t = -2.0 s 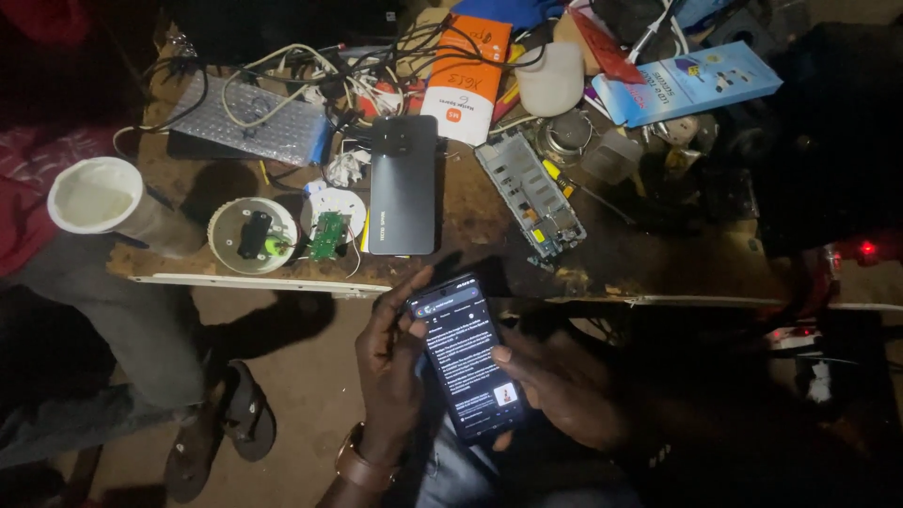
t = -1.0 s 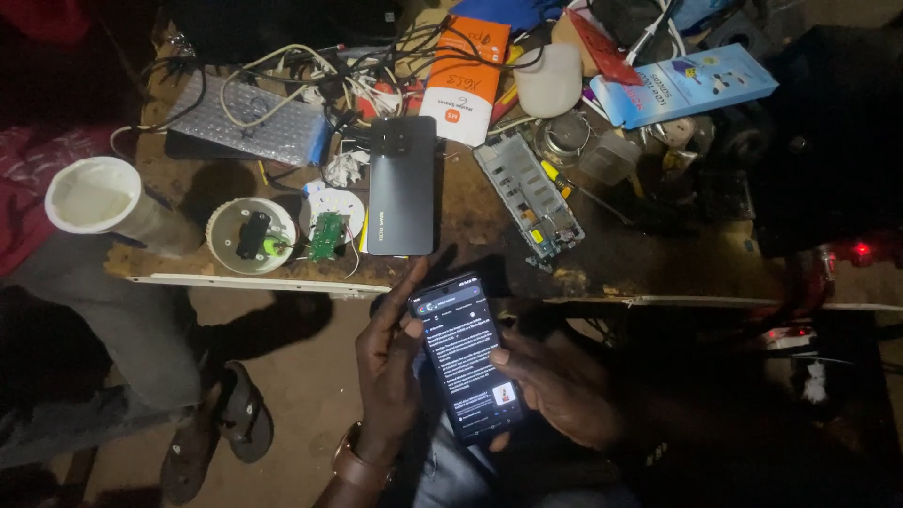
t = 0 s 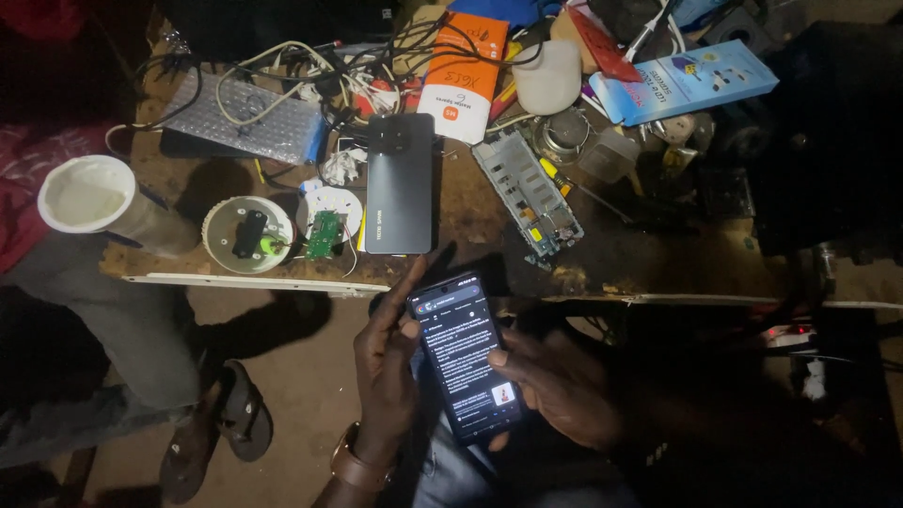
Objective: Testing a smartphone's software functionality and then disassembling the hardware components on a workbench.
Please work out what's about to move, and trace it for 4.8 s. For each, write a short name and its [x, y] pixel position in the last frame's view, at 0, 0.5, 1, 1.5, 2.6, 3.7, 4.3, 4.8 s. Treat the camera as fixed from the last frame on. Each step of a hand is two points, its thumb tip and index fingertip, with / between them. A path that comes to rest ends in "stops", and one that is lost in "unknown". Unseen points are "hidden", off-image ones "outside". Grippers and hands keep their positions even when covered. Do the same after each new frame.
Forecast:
black smartphone with lit screen: [466, 357] [466, 358] [465, 358] [466, 359] [466, 358] [464, 358] [464, 356] [457, 334]
left hand: [416, 323]/[417, 264] [416, 323]/[417, 264] [414, 322]/[416, 264] [415, 324]/[417, 266] [417, 324]/[419, 265] [417, 321]/[418, 262] [415, 321]/[401, 253] [421, 332]/[413, 252]
right hand: [496, 351]/[467, 342] [508, 392]/[493, 356] [495, 441]/[497, 365] [500, 381]/[478, 342] [494, 351]/[469, 341] [489, 362]/[455, 348] [495, 368]/[467, 345] [477, 412]/[453, 341]

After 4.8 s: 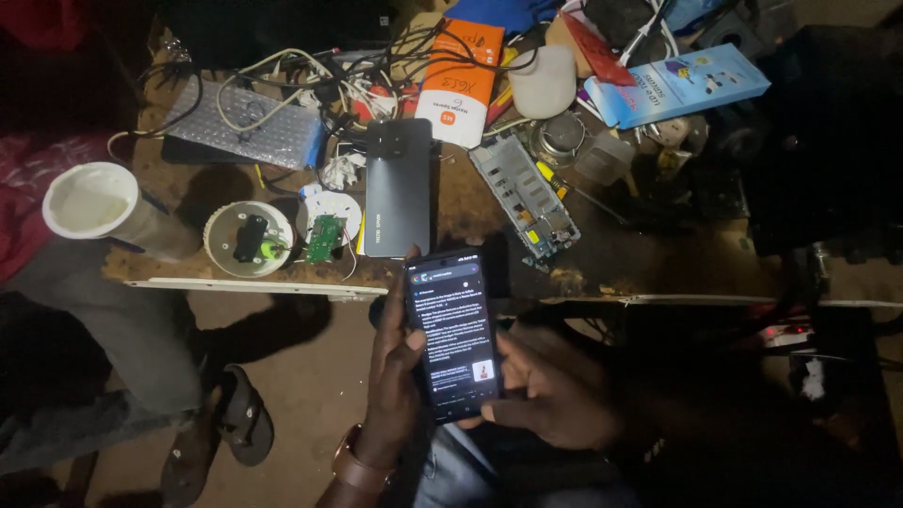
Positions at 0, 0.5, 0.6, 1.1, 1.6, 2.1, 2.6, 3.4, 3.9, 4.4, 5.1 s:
black smartphone with lit screen: [454, 336] [455, 336] [456, 336] [453, 339] [453, 339] [403, 322] [415, 315] [414, 320] [429, 327] [413, 325] [399, 325]
left hand: [418, 333]/[410, 255] [424, 334]/[412, 251] [423, 333]/[412, 254] [419, 330]/[413, 248] [418, 326]/[406, 249] [340, 301]/[405, 276] [362, 308]/[408, 279] [356, 299]/[412, 274] [373, 306]/[436, 292] [354, 301]/[430, 274] [341, 300]/[416, 282]
right hand: [475, 413]/[451, 343] [475, 416]/[450, 331] [474, 417]/[448, 339] [474, 415]/[452, 349] [473, 416]/[445, 348] [457, 374]/[445, 365] [406, 333]/[374, 262] [430, 332]/[413, 261] [422, 337]/[402, 239] [431, 337]/[406, 272] [496, 275]/[498, 174]

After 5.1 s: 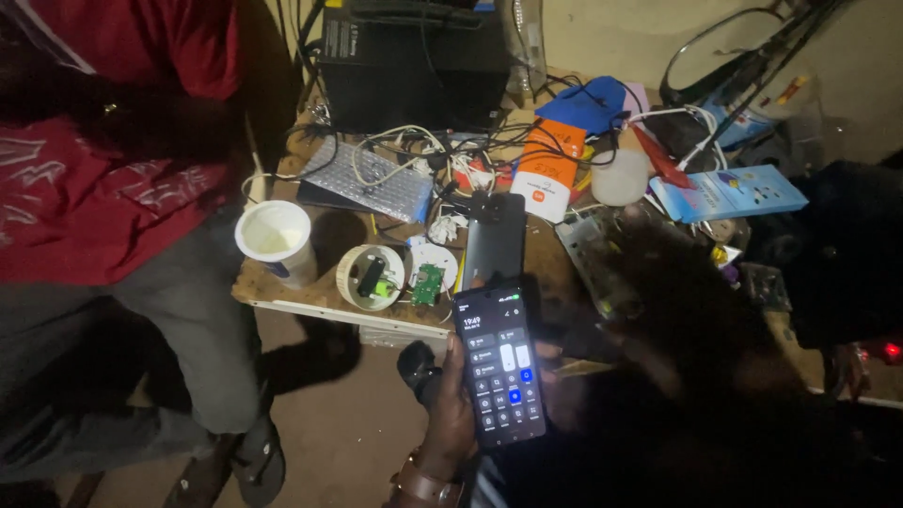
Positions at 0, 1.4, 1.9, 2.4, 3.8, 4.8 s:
black smartphone with lit screen: [499, 367] hidden hidden [448, 309] [400, 125] [399, 121]
black charging cable: [578, 141] [552, 112] [534, 118] [558, 50] [533, 151] [520, 160]
right hand: [611, 331]/[624, 250] [572, 107]/[561, 99] [558, 112]/[548, 119] [551, 43]/outside [494, 165]/[496, 149] [482, 170]/[483, 157]

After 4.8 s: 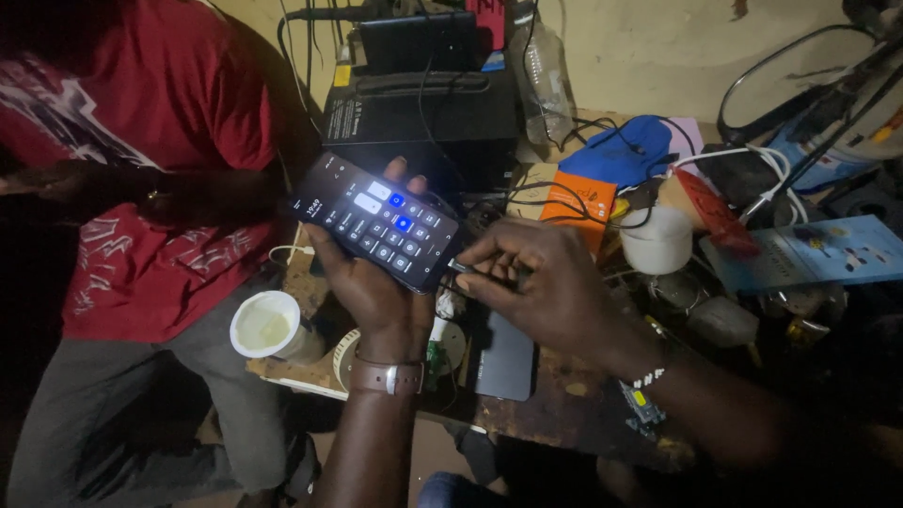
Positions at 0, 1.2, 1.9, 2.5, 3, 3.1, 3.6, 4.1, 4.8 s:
black smartphone with lit screen: [380, 222] [459, 186] [345, 121] [439, 113] [459, 110] [457, 110] [447, 112] stops
black charging cable: [494, 275] [396, 273] [333, 253] [347, 242] [351, 232] [356, 228] [352, 234] stops
left hand: [309, 228]/[396, 168] [510, 209]/[467, 156] [374, 161]/[309, 67] [429, 168]/[437, 94] [437, 155]/[465, 69] [439, 150]/[471, 63] [367, 182]/[384, 95] [388, 190]/[388, 110] outside/[458, 470]
right hand: [459, 280]/[460, 265] [532, 157]/[465, 182] [506, 210]/[423, 214] [500, 213]/[425, 215] [512, 225]/[440, 231] [513, 226]/[442, 230] [505, 253]/[446, 249] [504, 258]/[448, 250] [658, 401]/[641, 323]

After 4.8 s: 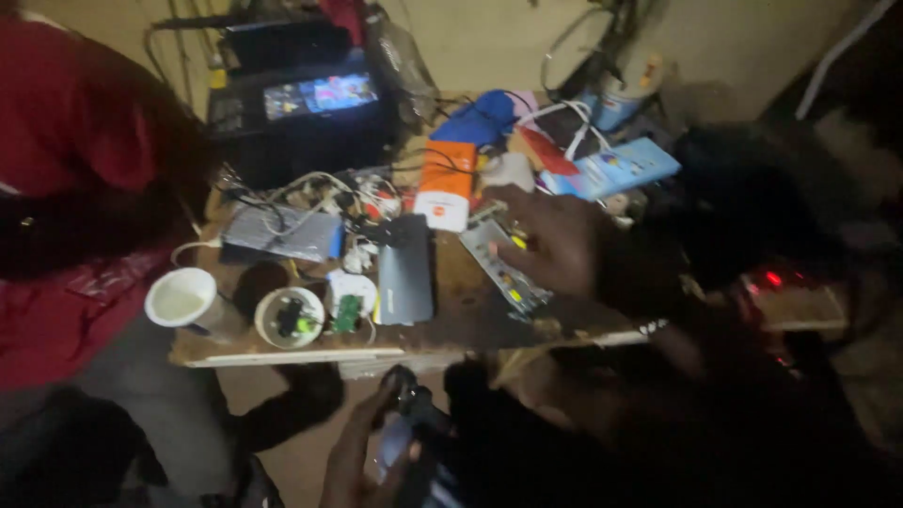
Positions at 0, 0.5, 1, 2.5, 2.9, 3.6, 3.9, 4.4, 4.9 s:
open phone chassis with circuit board: [504, 264] [504, 264] [538, 267] [321, 304] [308, 294] [346, 295] [342, 293] [367, 302] [414, 309]
dark grey smartphone: [405, 270] [405, 270] [405, 270] [406, 264] [418, 235] [453, 280] [456, 286] [446, 276] [443, 270]
left hand: [411, 443]/[389, 385] [429, 486]/[430, 473] [561, 472]/[545, 414] [295, 324]/[368, 284] [285, 321]/[351, 279] [307, 315]/[379, 280] [308, 311]/[375, 273] [325, 310]/[401, 276] [381, 318]/[442, 304]
right hand: [494, 250]/[478, 206] [517, 302]/[534, 264] [527, 304]/[544, 251] [430, 253]/[465, 261] [446, 234]/[440, 233] [440, 315]/[452, 300] [465, 263]/[476, 268] [461, 337]/[459, 270] [484, 308]/[471, 271]

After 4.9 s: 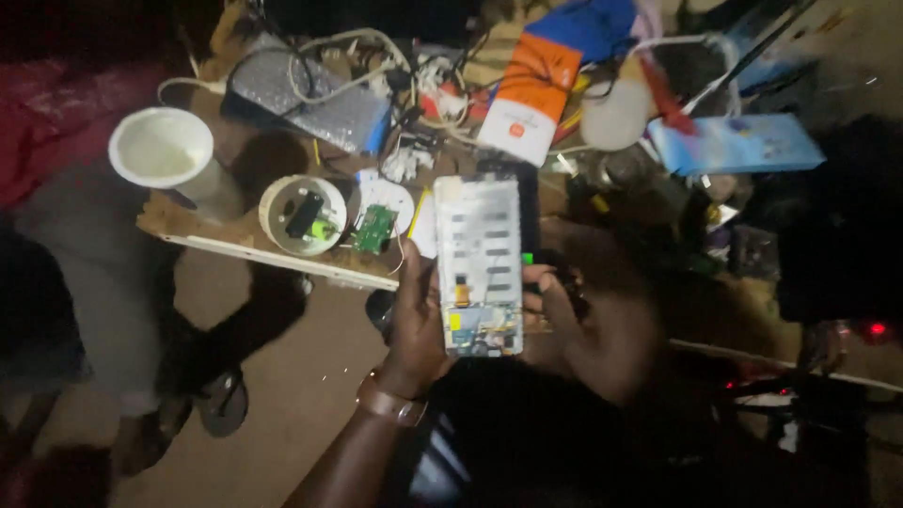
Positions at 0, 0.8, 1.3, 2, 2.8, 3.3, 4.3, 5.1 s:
open phone chassis with circuit board: [478, 265] [463, 258] [416, 235] [409, 231] [550, 332] [500, 329] [498, 336] [498, 336]
left hand: [412, 254]/[489, 255] [415, 259]/[510, 245] [366, 241]/[443, 204] [358, 236]/[436, 197] [470, 267]/[561, 293] [454, 262]/[516, 224] [448, 273]/[536, 238] [443, 276]/[538, 240]
right hand: [551, 279]/[548, 228] [489, 360]/[473, 358] [547, 337]/[538, 341] [595, 283]/[591, 271] [608, 300]/[591, 291] [510, 382]/[492, 340] [502, 399]/[492, 347] [501, 403]/[494, 349]

